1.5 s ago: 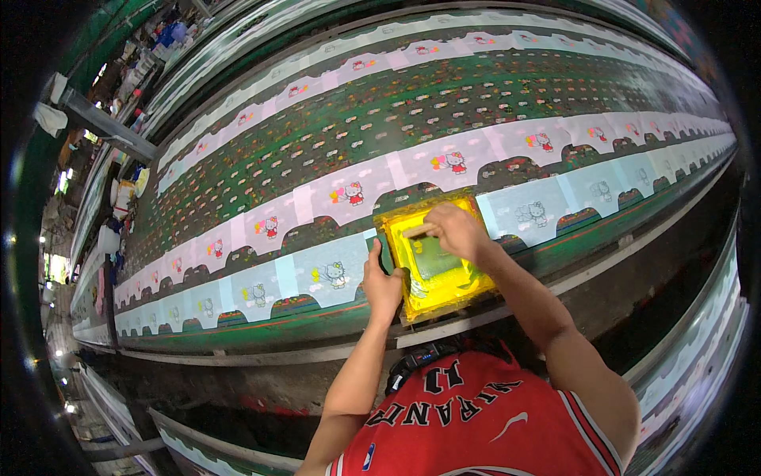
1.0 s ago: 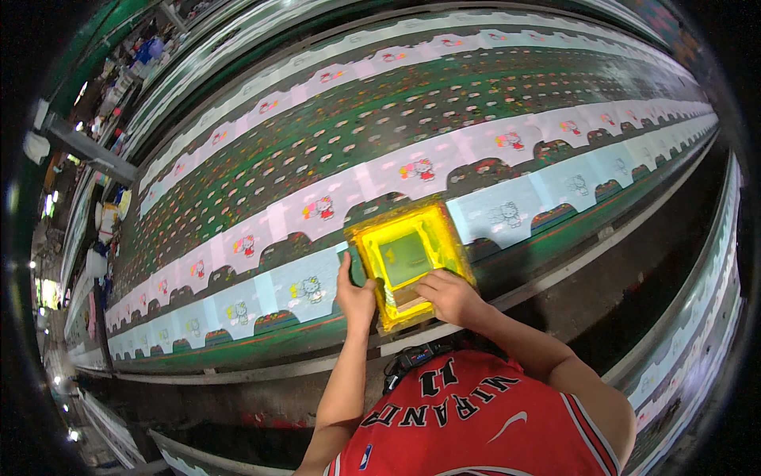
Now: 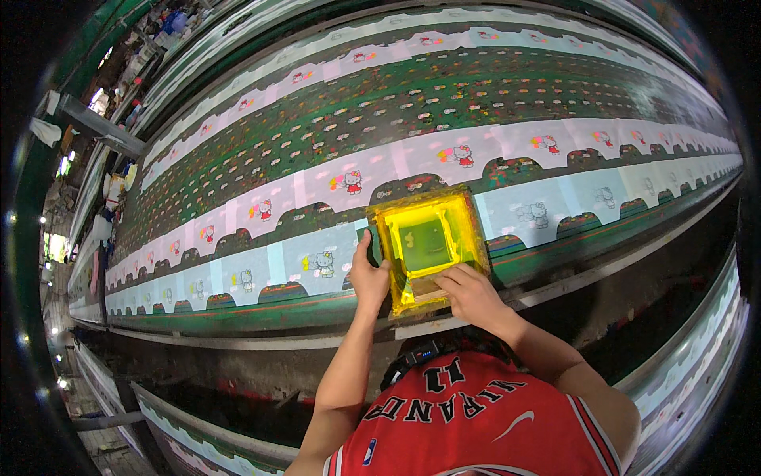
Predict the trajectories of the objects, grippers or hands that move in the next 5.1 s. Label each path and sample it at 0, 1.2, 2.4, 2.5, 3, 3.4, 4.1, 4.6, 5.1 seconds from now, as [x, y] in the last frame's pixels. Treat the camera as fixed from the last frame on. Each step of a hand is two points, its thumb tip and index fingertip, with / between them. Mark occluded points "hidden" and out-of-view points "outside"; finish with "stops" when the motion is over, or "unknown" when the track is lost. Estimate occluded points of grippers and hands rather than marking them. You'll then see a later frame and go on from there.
yellow-inked screen printing frame: [427, 249] [438, 244] [527, 229] [526, 229] [527, 227] [527, 225] [595, 206] stops
wooden squeegee: [430, 284] [443, 276] [547, 264] [547, 266] [529, 204] [540, 253] [613, 226] [611, 232] [620, 238]
left hand: [386, 262]/[365, 233] [397, 258]/[377, 228] [491, 240]/[473, 211] [492, 240]/[474, 211] [490, 239]/[475, 207] [492, 239]/[475, 208] [571, 215]/[559, 187] stops
right hand: [451, 295]/[439, 281] [463, 287]/[452, 274] [560, 271]/[553, 257] [560, 274]/[553, 260] [538, 210]/[532, 200] [552, 260]/[545, 247] [619, 235]/[616, 225] [619, 242]/[615, 229] [623, 249]/[617, 231]

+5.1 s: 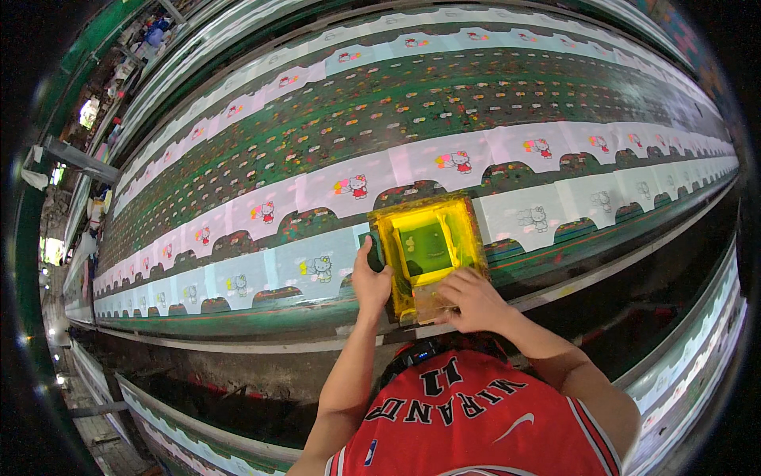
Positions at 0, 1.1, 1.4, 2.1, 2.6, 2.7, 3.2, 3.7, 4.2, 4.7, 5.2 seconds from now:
right hand: [441, 313]/[439, 289] [417, 272]/[415, 249] [416, 269]/[414, 250] [423, 260]/[413, 243] [420, 255]/[411, 239] [421, 254]/[411, 238] [432, 255]/[414, 241] [434, 252]/[416, 242] [435, 287]/[428, 271] [444, 311]/[437, 296] [446, 300]/[435, 285]

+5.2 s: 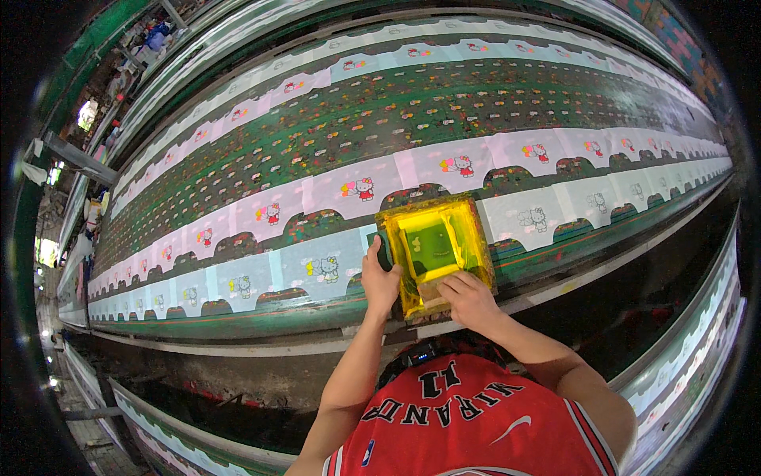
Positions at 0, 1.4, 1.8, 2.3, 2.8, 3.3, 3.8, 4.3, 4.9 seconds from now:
yellow-inked screen printing frame: [434, 253] [516, 227] [541, 212] [548, 207] [542, 212] [533, 214] [531, 218] [528, 230] [528, 232]
wooden squeegee: [439, 293] [521, 260] [554, 261] [559, 259] [558, 267] [548, 269] [539, 268] [533, 275] [533, 275]
left hand: [396, 266]/[376, 236] [481, 243]/[463, 214] [512, 231]/[493, 202] [498, 206]/[485, 197] [491, 198]/[505, 193] [474, 210]/[487, 204] [506, 231]/[472, 202] [496, 242]/[475, 209] [493, 241]/[473, 209]
right hand: [452, 298]/[442, 283] [536, 273]/[529, 255] [568, 271]/[566, 248] [593, 214]/[579, 219] [590, 217]/[582, 231] [585, 219]/[573, 229] [575, 225]/[563, 232] [567, 237]/[566, 242] [565, 237]/[565, 241]

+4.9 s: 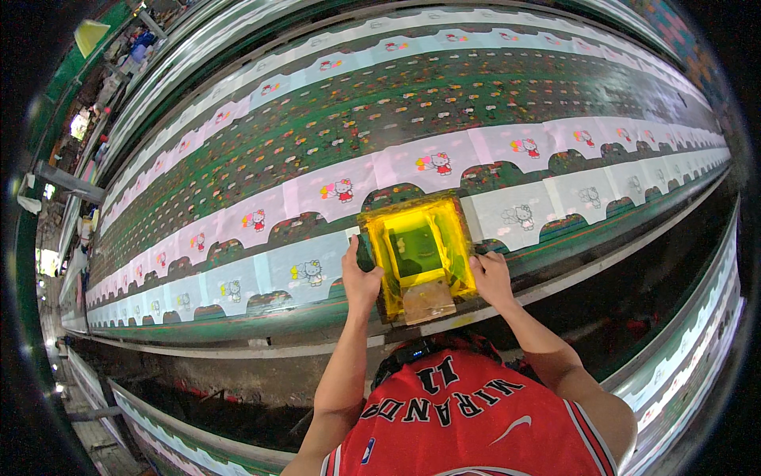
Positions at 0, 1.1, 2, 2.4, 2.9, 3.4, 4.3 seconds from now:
yellow-inked screen printing frame: [420, 256] [418, 253] [421, 257] [420, 257] [422, 255] [423, 255] [501, 225]
wooden squeegee: [428, 302] [418, 263] [434, 234] [436, 246] [409, 224] [407, 222] [498, 256]
left hand: [377, 267]/[353, 235] [380, 267]/[355, 235] [374, 254]/[357, 234] [373, 255]/[355, 235] [379, 255]/[357, 233] [384, 266]/[357, 234] [463, 242]/[440, 209]
right hand: [472, 260]/[477, 263] [434, 272]/[425, 262] [446, 240]/[440, 234] [448, 260]/[445, 254] [422, 236]/[417, 229] [418, 234]/[411, 228] [522, 262]/[514, 249]

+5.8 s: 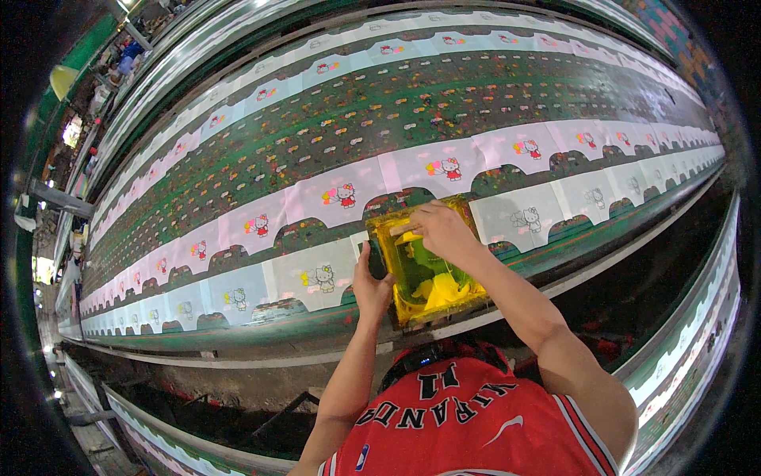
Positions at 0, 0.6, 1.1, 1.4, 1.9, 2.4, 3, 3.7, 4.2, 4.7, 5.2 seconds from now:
yellow-inked screen printing frame: [427, 261] [445, 248] [518, 229] [516, 229] [518, 228] [518, 230] [577, 205] [583, 206] [584, 207] [586, 205] [621, 189]
wooden squeegee: [410, 227] [451, 279] [528, 253] [529, 255] [533, 258] [523, 233] [591, 226] [604, 226] [592, 203] [603, 230] [636, 206]
left hand: [390, 275]/[363, 243] [411, 266]/[383, 238] [487, 244]/[463, 213] [487, 244]/[464, 215] [487, 244]/[466, 214] [487, 245]/[466, 213] [552, 220]/[533, 194] [563, 215]/[548, 189] [564, 215]/[551, 188] [567, 216]/[552, 189] [607, 199]/[595, 175]
right hand: [420, 235]/[412, 225] [467, 287]/[458, 274] [539, 263]/[532, 249] [540, 266]/[532, 250] [544, 265]/[537, 250] [534, 242]/[528, 232] [597, 234]/[593, 225] [612, 233]/[607, 222] [599, 210]/[595, 200] [608, 233]/[605, 224] [641, 213]/[639, 204]

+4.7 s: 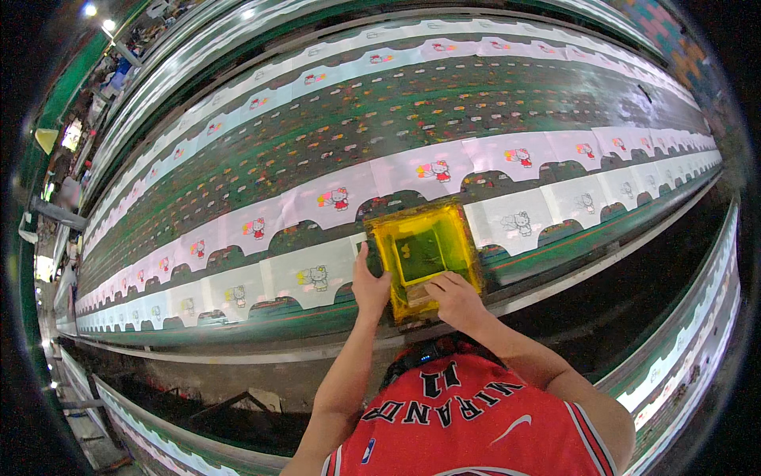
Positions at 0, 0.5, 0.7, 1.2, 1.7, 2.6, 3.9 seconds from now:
yellow-inked screen printing frame: [422, 258] [496, 233] [513, 233] [511, 235] [514, 235] [578, 211] [578, 213]
wooden squeegee: [426, 294] [506, 261] [525, 259] [528, 265] [506, 206] [591, 229] [596, 233]
left hand: [387, 271]/[363, 242] [461, 249]/[438, 220] [481, 244]/[461, 216] [479, 246]/[458, 217] [483, 248]/[462, 219] [558, 223]/[541, 197] [558, 226]/[542, 200]
right hand: [437, 298]/[429, 287] [518, 270]/[512, 259] [536, 266]/[529, 255] [538, 272]/[531, 258] [516, 210]/[512, 204] [598, 236]/[594, 226] [601, 239]/[598, 229]

